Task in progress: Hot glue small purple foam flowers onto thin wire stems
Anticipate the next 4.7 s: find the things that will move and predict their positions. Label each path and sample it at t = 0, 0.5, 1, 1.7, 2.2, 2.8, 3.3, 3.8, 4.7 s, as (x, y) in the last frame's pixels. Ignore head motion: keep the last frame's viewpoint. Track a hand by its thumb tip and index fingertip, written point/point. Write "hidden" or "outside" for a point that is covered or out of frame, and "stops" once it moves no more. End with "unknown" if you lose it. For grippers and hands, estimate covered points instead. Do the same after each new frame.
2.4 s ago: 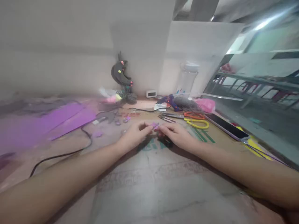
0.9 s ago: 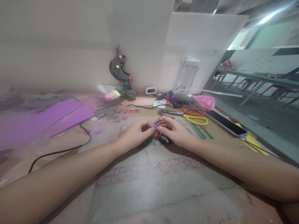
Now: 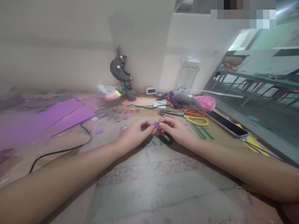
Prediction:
small purple foam flower on a wire stem: (156, 125) (158, 123) (154, 136) (157, 129) (157, 127) (158, 126) (158, 126) (158, 128) (157, 130)
right hand: (157, 125)/(159, 128) (158, 122)/(161, 128) (157, 134)/(160, 140) (159, 127)/(162, 133) (161, 125)/(162, 131) (161, 124)/(162, 130) (162, 121)/(164, 132) (160, 127)/(160, 131) (158, 129)/(159, 134)

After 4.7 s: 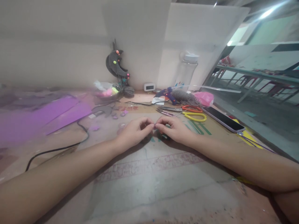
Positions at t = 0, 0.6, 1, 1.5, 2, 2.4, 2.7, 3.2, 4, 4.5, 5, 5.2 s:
small purple foam flower on a wire stem: (155, 126) (155, 125) (154, 123) (153, 123) (154, 125) (154, 122) (154, 124) (153, 122) (154, 123) (153, 121) stops
small thread snips with dark blades: (165, 113) (165, 113) (165, 113) (165, 113) (165, 113) (165, 113) (165, 113) hidden hidden (165, 112) (172, 97) (164, 107)
right hand: (156, 125)/(157, 130) (160, 117)/(156, 122) (158, 119)/(159, 122) (157, 119)/(156, 124) (156, 125)/(155, 128) (156, 123)/(155, 128) (156, 123)/(156, 129) (160, 115)/(156, 116) (162, 113)/(159, 119) (167, 115)/(165, 113) (177, 98)/(172, 97) (168, 111)/(165, 107)

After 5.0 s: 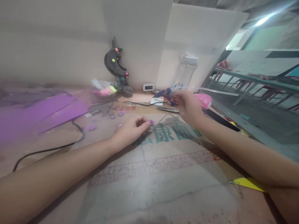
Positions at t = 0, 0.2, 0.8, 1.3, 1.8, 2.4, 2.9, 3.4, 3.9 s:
small thread snips with dark blades: (172, 98) (164, 108) (157, 122) (157, 122) (158, 122) (158, 122) (159, 119) stops
left hand: (152, 123)/(149, 129) (151, 121)/(148, 127) (148, 119)/(146, 125) stops
right hand: (176, 99)/(171, 98) (167, 112)/(164, 108) (160, 125)/(157, 118) (160, 125)/(156, 119) (160, 125)/(157, 119) (160, 126)/(156, 119) (161, 122)/(156, 117) stops

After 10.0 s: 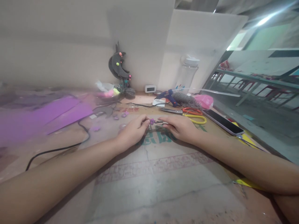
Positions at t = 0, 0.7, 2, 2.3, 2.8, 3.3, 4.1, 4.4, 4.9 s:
right hand: (164, 125)/(158, 120) (165, 125)/(159, 119) (166, 112)/(164, 115) (163, 120)/(162, 119) (164, 122)/(161, 115) (163, 122)/(160, 114) (162, 124)/(159, 117) (162, 124)/(159, 118) (162, 123)/(159, 120)

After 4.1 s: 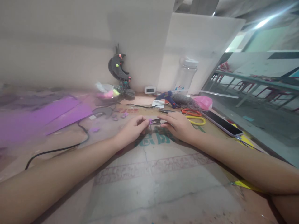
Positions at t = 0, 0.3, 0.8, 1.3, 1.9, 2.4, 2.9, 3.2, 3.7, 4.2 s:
small thread snips with dark blades: (160, 121) (160, 122) (161, 123) (166, 112) (162, 117) (163, 117) (163, 117) (165, 117) (162, 122) (162, 122)
right hand: (161, 125)/(158, 118) (161, 125)/(158, 119) (161, 124)/(158, 121) (168, 114)/(164, 108) (164, 119)/(162, 116) (164, 119)/(160, 116) (165, 117)/(164, 117) (166, 120)/(162, 115) (164, 124)/(159, 118) (164, 124)/(159, 118)

